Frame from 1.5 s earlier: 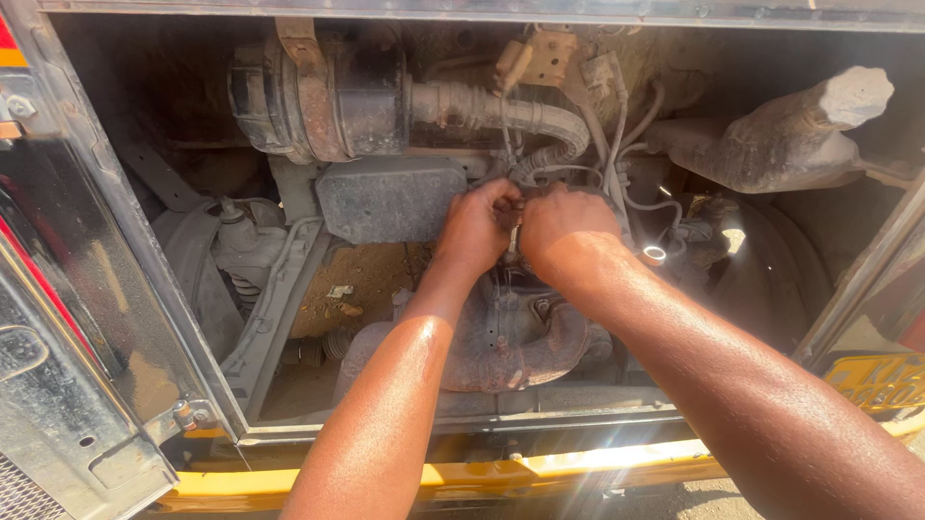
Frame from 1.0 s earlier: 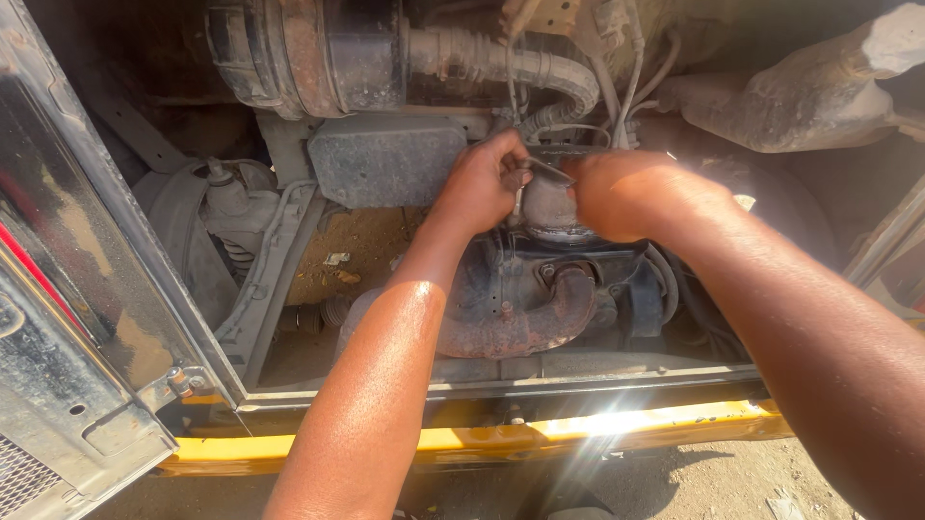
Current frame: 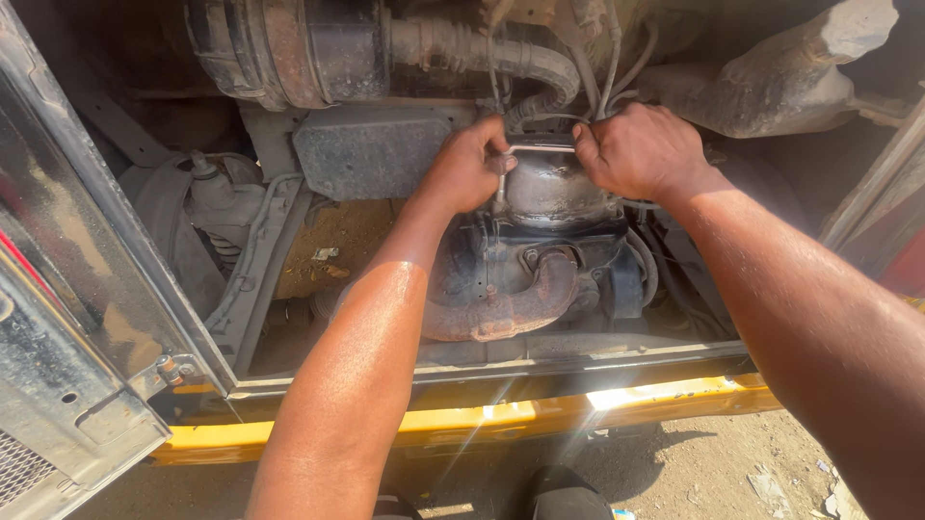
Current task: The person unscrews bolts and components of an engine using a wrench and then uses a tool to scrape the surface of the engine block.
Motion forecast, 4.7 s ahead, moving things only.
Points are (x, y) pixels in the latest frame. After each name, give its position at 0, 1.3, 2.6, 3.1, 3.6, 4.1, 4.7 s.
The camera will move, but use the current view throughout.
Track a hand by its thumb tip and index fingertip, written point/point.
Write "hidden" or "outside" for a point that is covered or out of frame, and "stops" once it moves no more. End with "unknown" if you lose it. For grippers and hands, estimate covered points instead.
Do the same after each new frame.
offset ring wrench: (567, 147) (577, 128) (555, 126) (560, 136) (549, 143) (553, 136) (545, 132)
small metal socket bit: (502, 185) (506, 173) (504, 180) (495, 149) (494, 158) stops
left hand: (514, 162)/(500, 152) (507, 152)/(498, 142) (510, 161)/(503, 147) (492, 141)/(489, 125) (490, 148)/(494, 121) (493, 146)/(492, 129) (486, 148)/(488, 131)
right hand: (576, 132)/(599, 163) (631, 131)/(619, 115) (591, 98)/(588, 101) (590, 156)/(602, 138) (562, 165)/(587, 155) (612, 138)/(593, 130) (587, 87)/(594, 106)

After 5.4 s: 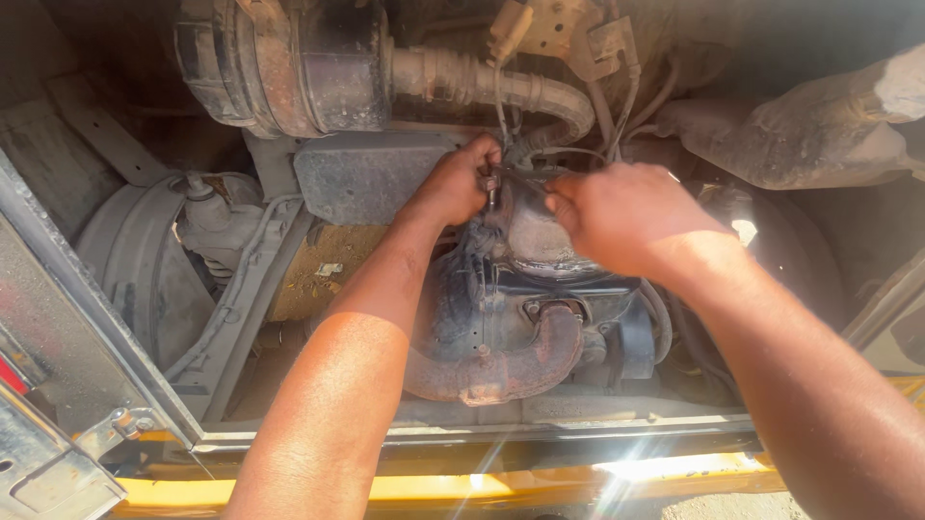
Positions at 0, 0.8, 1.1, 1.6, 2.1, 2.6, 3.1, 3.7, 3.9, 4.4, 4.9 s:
offset ring wrench: (538, 183) (560, 174) (564, 146) (753, 214) (715, 245) (690, 230) (681, 219) (702, 203) (700, 231) (642, 250) (657, 242)
small metal socket bit: (491, 191) (489, 193) (479, 169) (648, 215) (638, 233) (627, 231) (617, 239) stops
left hand: (485, 190)/(493, 167) (482, 193)/(494, 174) (484, 161)/(485, 143) (651, 202)/(644, 184) (633, 222)/(635, 204) (640, 219)/(636, 206) (623, 218)/(645, 219) (633, 217)/(648, 208) (630, 221)/(646, 214) (617, 223)/(640, 221) (635, 224)/(653, 214)
right hand: (553, 205)/(558, 199) (624, 146)/(626, 144) (634, 129)/(633, 126) (806, 228)/(824, 227) (737, 259)/(762, 265) (734, 265)/(718, 248) (691, 212)/(728, 241) (731, 177)/(759, 219) (710, 272)/(728, 238) (620, 301)/(643, 285) (653, 262)/(672, 258)

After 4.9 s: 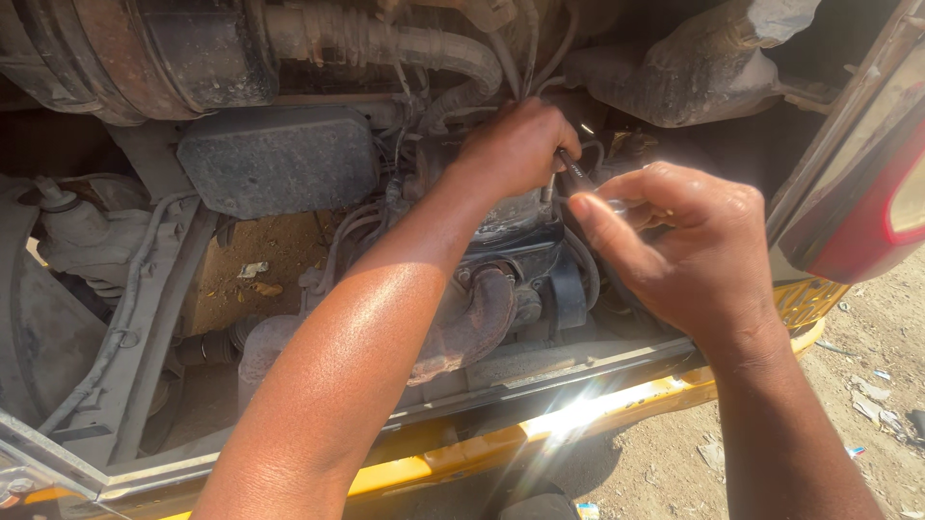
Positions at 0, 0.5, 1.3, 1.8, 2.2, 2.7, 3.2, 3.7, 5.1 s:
offset ring wrench: (582, 181) (631, 179) (683, 143) (364, 478) outside (636, 132) (595, 110) (590, 119) hidden
small metal socket bit: (548, 188) (548, 190) (550, 153) (546, 148) (544, 144) (540, 137) (538, 142) (545, 148) hidden
left hand: (560, 170)/(577, 158) (557, 166)/(579, 156) (583, 120)/(602, 93) (286, 362)/(295, 335) (382, 465)/(403, 443) (572, 110)/(558, 92) (546, 129)/(531, 118) (549, 132)/(538, 123) (515, 133)/(522, 132)
right hand: (580, 203)/(600, 196) (659, 173)/(658, 183) (759, 162)/(747, 157) (579, 448)/(583, 385) outside/(534, 470) (667, 190)/(653, 134) (626, 128)/(614, 128) (622, 139)/(607, 132) (562, 195)/(573, 202)

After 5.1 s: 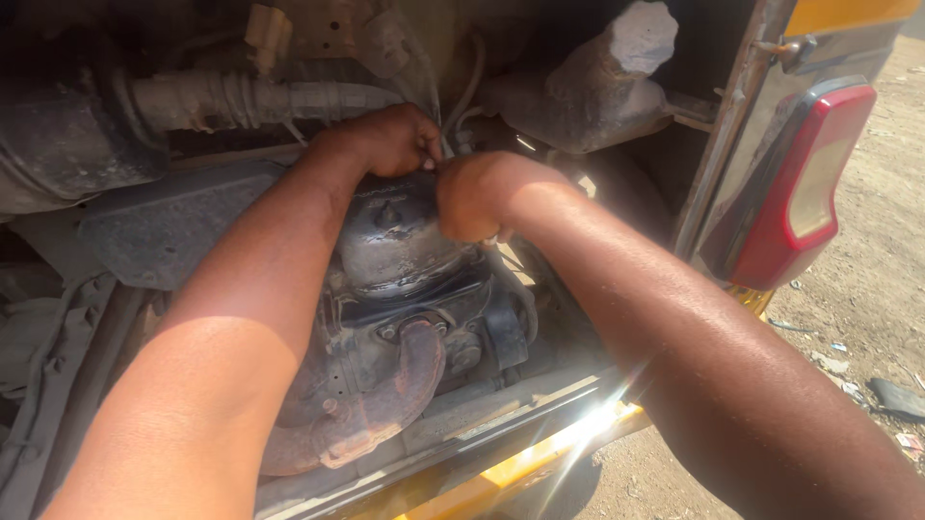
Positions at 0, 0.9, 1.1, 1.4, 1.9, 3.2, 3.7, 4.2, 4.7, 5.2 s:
offset ring wrench: hidden hidden (463, 178) (466, 167) (476, 156) (465, 153) (478, 165) (466, 157) (466, 158) (475, 161)
left hand: (430, 167)/(438, 166) (452, 155)/(456, 155) (451, 151)/(453, 156) (446, 154)/(448, 169) (450, 149)/(462, 164) (450, 143)/(457, 160) (439, 153)/(445, 168) stops
right hand: (468, 227)/(482, 231) (450, 191)/(462, 194) (479, 179)/(510, 192) (489, 165)/(530, 174) (495, 154)/(522, 161) (508, 178)/(522, 190) (516, 185)/(528, 195) (485, 161)/(497, 165) (495, 175)/(497, 178) (500, 185)/(475, 169)

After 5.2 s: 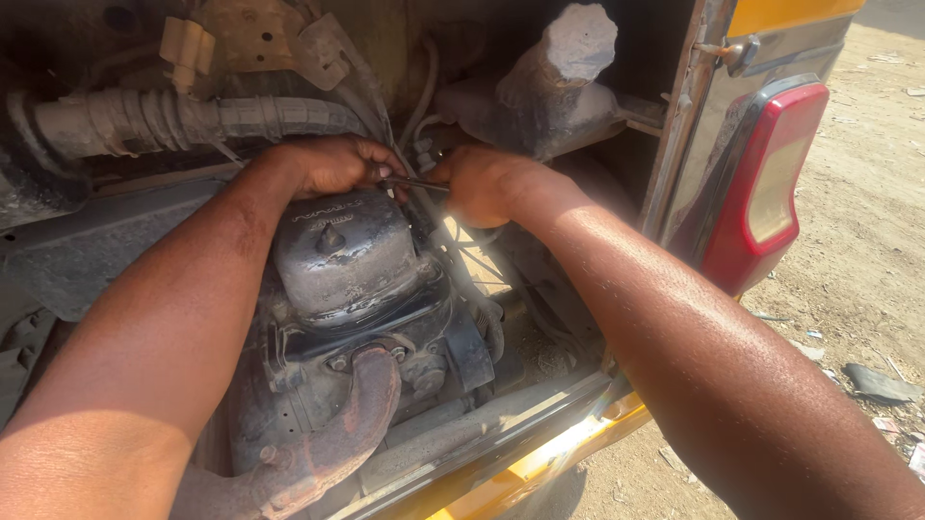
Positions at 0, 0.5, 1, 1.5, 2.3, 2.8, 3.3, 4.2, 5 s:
offset ring wrench: (422, 183) (431, 147) (443, 132) (450, 150) (411, 179) (428, 212) (447, 247) (429, 175) (444, 189)
small metal socket bit: (390, 191) (393, 168) (400, 192) (400, 200) hidden hidden hidden (394, 186) (396, 192)
left hand: (391, 172)/(404, 186) (398, 158)/(410, 124) (404, 189)/(402, 172) (403, 196)/(403, 182) (400, 193)/(395, 185) (391, 176)/(397, 191) (396, 180)/(401, 194) (392, 184)/(400, 200) (396, 189)/(409, 181)
right hand: (449, 207)/(424, 191) (463, 158)/(434, 147) (475, 151)/(457, 129) (486, 169)/(465, 148) (444, 191)/(432, 184) (415, 209)/(434, 229) (404, 230)/(422, 243) (457, 191)/(472, 168) (465, 216)/(463, 191)

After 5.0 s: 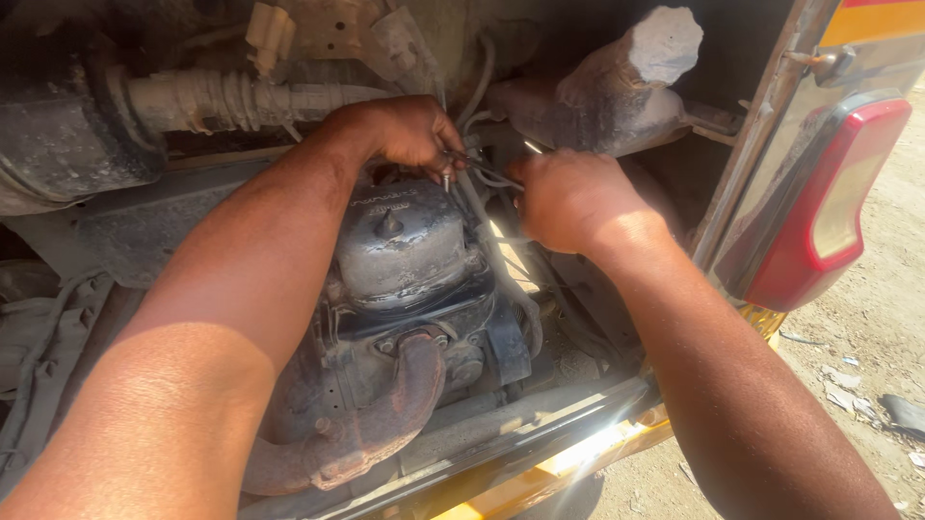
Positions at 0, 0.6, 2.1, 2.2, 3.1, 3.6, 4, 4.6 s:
offset ring wrench: (499, 176) (505, 196) (462, 209) (487, 204) (524, 156) (573, 297) (492, 172) (482, 179)
left hand: (447, 175)/(459, 168) (447, 181)/(465, 173) (444, 164)/(465, 179) (443, 161)/(460, 179) (455, 187)/(473, 179) (476, 160)/(480, 155) (457, 177)/(461, 169) (452, 175)/(446, 164)
right hand: (519, 205)/(517, 180) (480, 211)/(490, 193) (435, 226)/(456, 215) (467, 206)/(475, 201) (577, 160)/(554, 157) (608, 250)/(595, 255) (470, 194)/(463, 184) (462, 207)/(451, 188)

